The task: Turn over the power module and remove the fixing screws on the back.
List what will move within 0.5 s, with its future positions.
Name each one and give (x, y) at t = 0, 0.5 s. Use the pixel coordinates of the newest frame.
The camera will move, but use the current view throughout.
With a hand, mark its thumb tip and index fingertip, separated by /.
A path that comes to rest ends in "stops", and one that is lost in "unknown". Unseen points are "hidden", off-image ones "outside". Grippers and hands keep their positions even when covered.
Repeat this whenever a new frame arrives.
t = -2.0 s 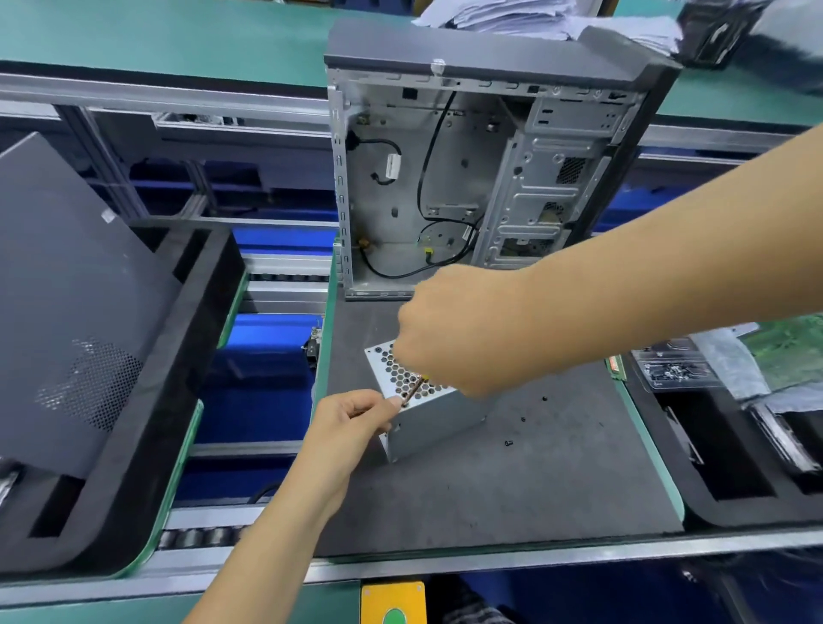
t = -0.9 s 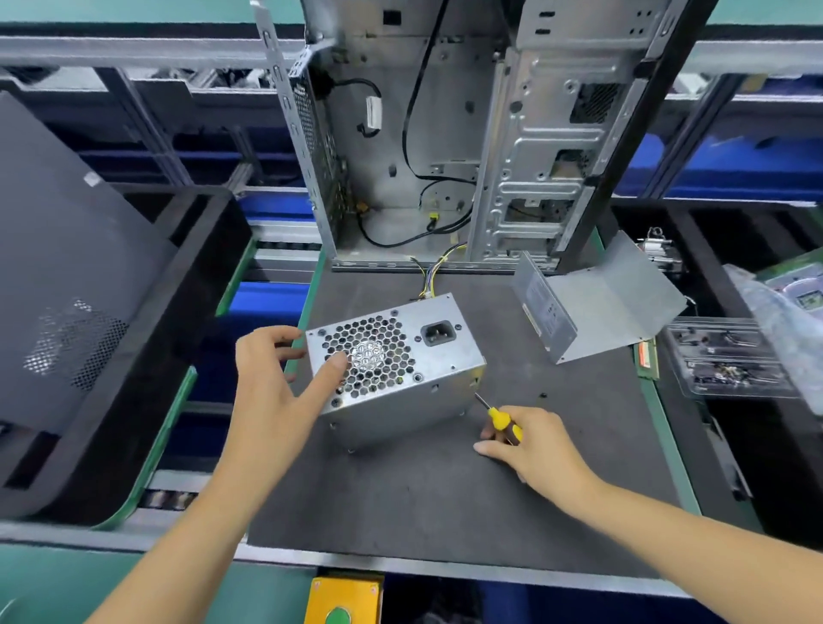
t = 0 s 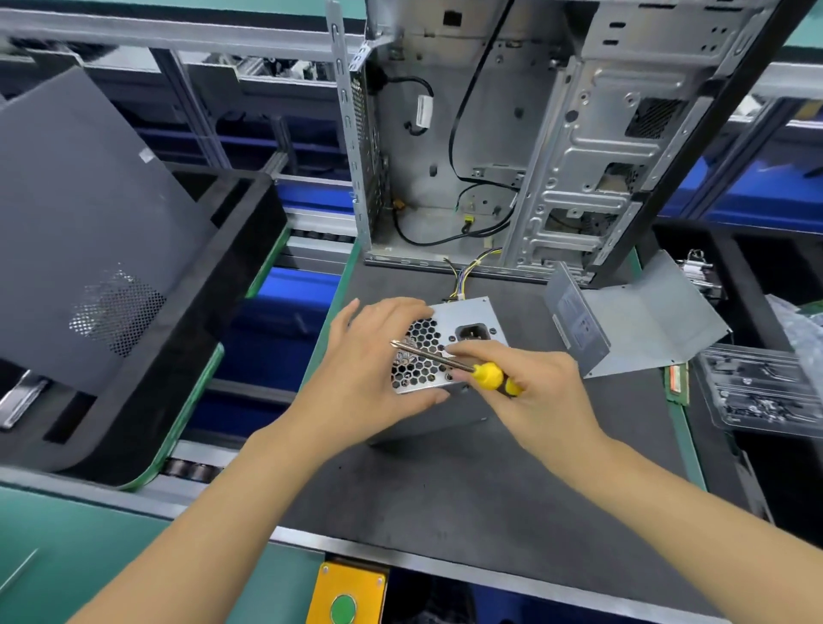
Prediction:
yellow-handled screwdriver: (481, 373) (469, 421)
left hand: (449, 394)/(433, 311) (456, 388)/(441, 342)
right hand: (463, 373)/(452, 348) (497, 361)/(447, 361)

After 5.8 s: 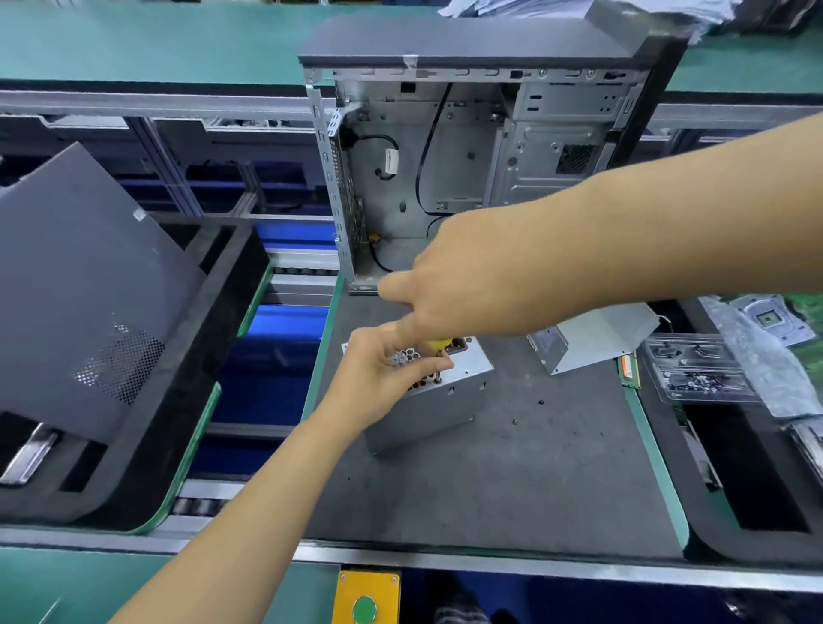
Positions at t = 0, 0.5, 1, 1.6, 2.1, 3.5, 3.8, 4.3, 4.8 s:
yellow-handled screwdriver: hidden hidden (452, 335) (446, 342) (447, 327) (577, 298) (641, 277) (589, 370) (469, 361)
power supply unit with circuit board and cables: (420, 390) (417, 391) (415, 389) (413, 390) (414, 389) (429, 361) (416, 378) (420, 385) (417, 386)
grey metal power supply cover: (592, 335) (592, 335) (592, 335) (592, 335) (592, 335) (574, 314) (589, 308) (583, 336) (583, 335)
left hand: (446, 363)/(444, 364) (446, 355)/(447, 359) (454, 351)/(456, 355) (451, 350)/(449, 351) (448, 355)/(446, 354) (444, 365)/(414, 363) (443, 456)/(417, 427) (437, 354)/(423, 361) (473, 385)/(460, 383)

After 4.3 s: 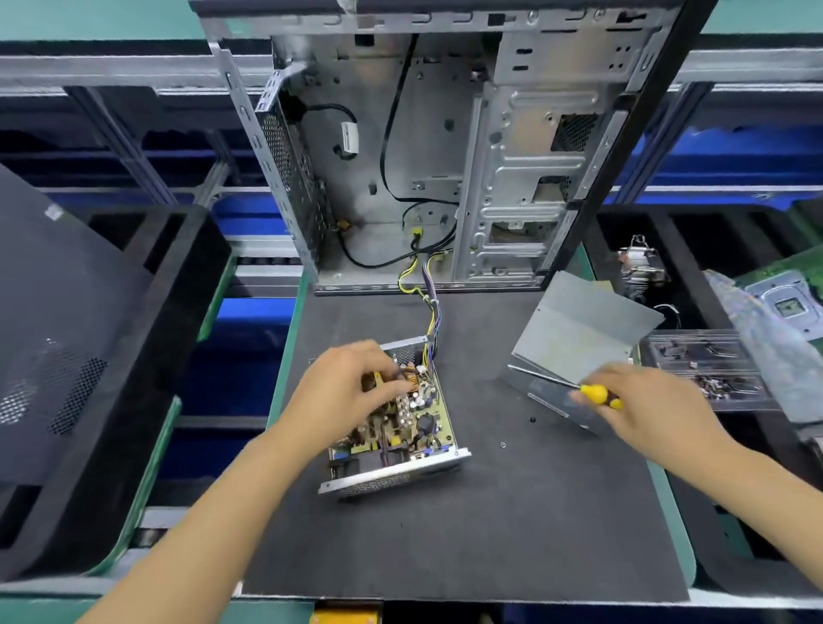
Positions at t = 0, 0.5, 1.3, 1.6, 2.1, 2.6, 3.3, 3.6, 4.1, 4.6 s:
yellow-handled screwdriver: (589, 391) (449, 383) (463, 416) (464, 420) (457, 423) (447, 419) (444, 310) (426, 298) (537, 358) (639, 238)
power supply unit with circuit board and cables: (390, 419) (388, 414) (389, 411) (388, 412) (386, 411) (387, 408) (388, 413) (390, 413) (390, 416) (387, 439)
grey metal power supply cover: (583, 347) (583, 344) (583, 344) (583, 344) (583, 344) (583, 344) (583, 344) (583, 344) (591, 322) (578, 293)
left hand: (409, 381)/(393, 388) (454, 412)/(439, 407) (425, 431)/(433, 424) (416, 422)/(413, 426) (423, 441)/(424, 436) (437, 460)/(428, 432) (411, 319)/(400, 332) (429, 330)/(401, 348) (413, 332)/(397, 341) (398, 265)/(386, 307)
right hand: (574, 389)/(585, 399) (441, 413)/(458, 405) (441, 434)/(450, 432) (440, 436)/(460, 437) (439, 439)/(460, 437) (443, 433)/(459, 439) (416, 324)/(426, 329) (416, 328)/(418, 328) (532, 366)/(539, 363) (585, 252)/(625, 287)

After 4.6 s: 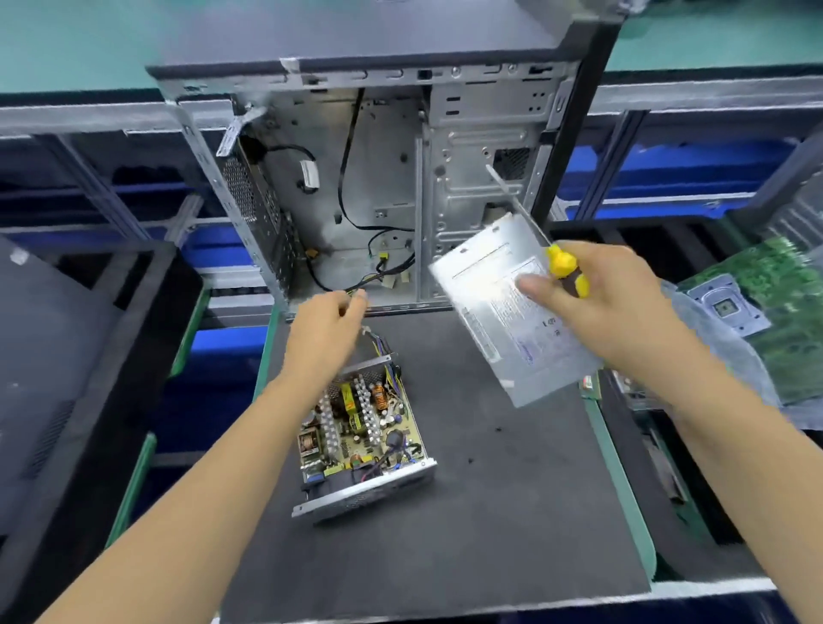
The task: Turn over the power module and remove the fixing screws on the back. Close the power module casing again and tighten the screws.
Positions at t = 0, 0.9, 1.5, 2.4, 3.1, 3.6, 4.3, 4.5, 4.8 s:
yellow-handled screwdriver: (557, 259) (442, 343) (387, 205) (419, 307) (436, 389) (429, 387) (447, 371) (431, 391) (434, 412)
power supply unit with circuit board and cables: (359, 435) (359, 435) (359, 435) (359, 435) (359, 435) (360, 454) stops
grey metal power supply cover: (517, 309) (349, 371) (380, 323) (312, 333) (355, 421) (357, 422) (358, 428) stops
left hand: (361, 291)/(352, 331) (249, 372)/(307, 375) (317, 241)/(345, 292) (257, 374)/(295, 373) (284, 429)/(317, 449) (283, 423)/(323, 454) (285, 434)/(290, 461) (309, 436)/(318, 481) (302, 438)/(325, 451)
right hand: (514, 273)/(550, 302) (415, 337)/(393, 352) (354, 231)/(387, 247) (387, 301)/(378, 311) (412, 391)/(413, 404) (411, 388)/(424, 410) (436, 374)/(447, 390) (403, 388)/(395, 382) (405, 406)/(396, 391)

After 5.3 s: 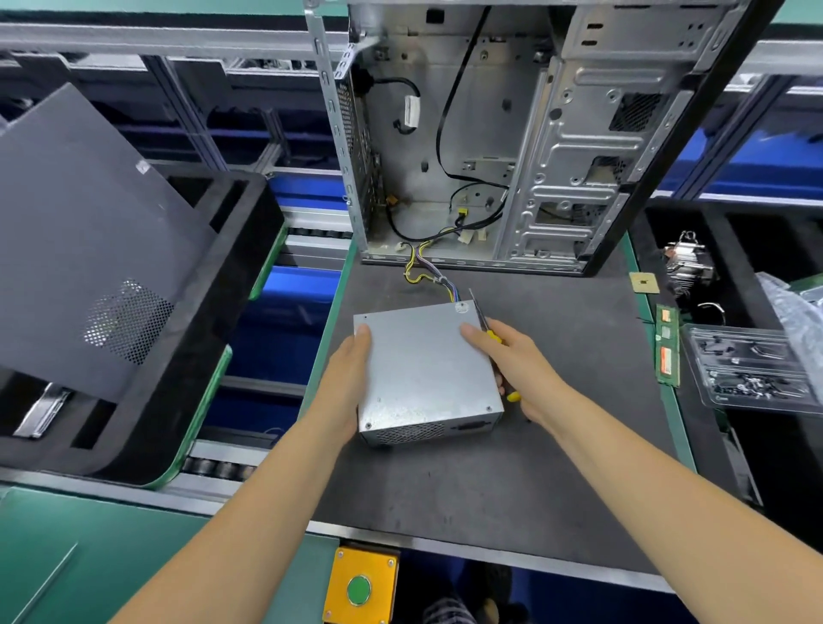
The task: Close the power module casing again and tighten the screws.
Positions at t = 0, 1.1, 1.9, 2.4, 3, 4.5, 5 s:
yellow-handled screwdriver: (494, 340) (525, 357) (526, 378) (528, 392) (496, 344) (508, 349) (507, 341)
power supply unit with circuit board and cables: (427, 383) hidden hidden (438, 398) stops
grey metal power supply cover: (426, 367) (455, 386) (468, 331) (442, 381) (437, 393) stops
left hand: (363, 324)/(383, 331) (396, 342)/(405, 350) (408, 312)/(406, 281) (367, 331)/(351, 394) (368, 343)/(353, 379) (375, 362)/(375, 362) (371, 361)/(372, 337)
right hand: (463, 326)/(457, 329) (489, 346)/(480, 347) unknown

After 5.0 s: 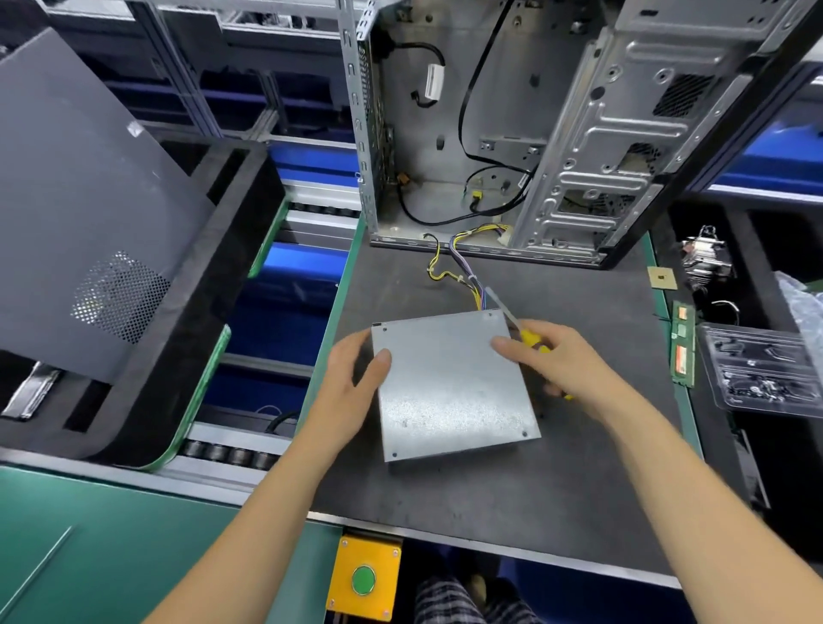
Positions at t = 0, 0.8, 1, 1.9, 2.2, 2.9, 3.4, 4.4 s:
yellow-handled screwdriver: (529, 337) (544, 383) (530, 357) (525, 344) (526, 341) (530, 347) (528, 345) (431, 307)
left hand: (384, 352)/(385, 326) (382, 344)/(387, 333) (387, 354)/(396, 362) (397, 376)/(387, 392) (394, 380)/(387, 399) (394, 383)/(383, 401) (393, 384)/(369, 426) (417, 463)/(372, 318)
right hand: (497, 333)/(493, 326) (497, 337)/(481, 335) (498, 355)/(484, 351) (495, 347)/(484, 335) (496, 348)/(489, 336) (498, 342)/(496, 351) (494, 344)/(505, 366) (410, 321)/(414, 316)

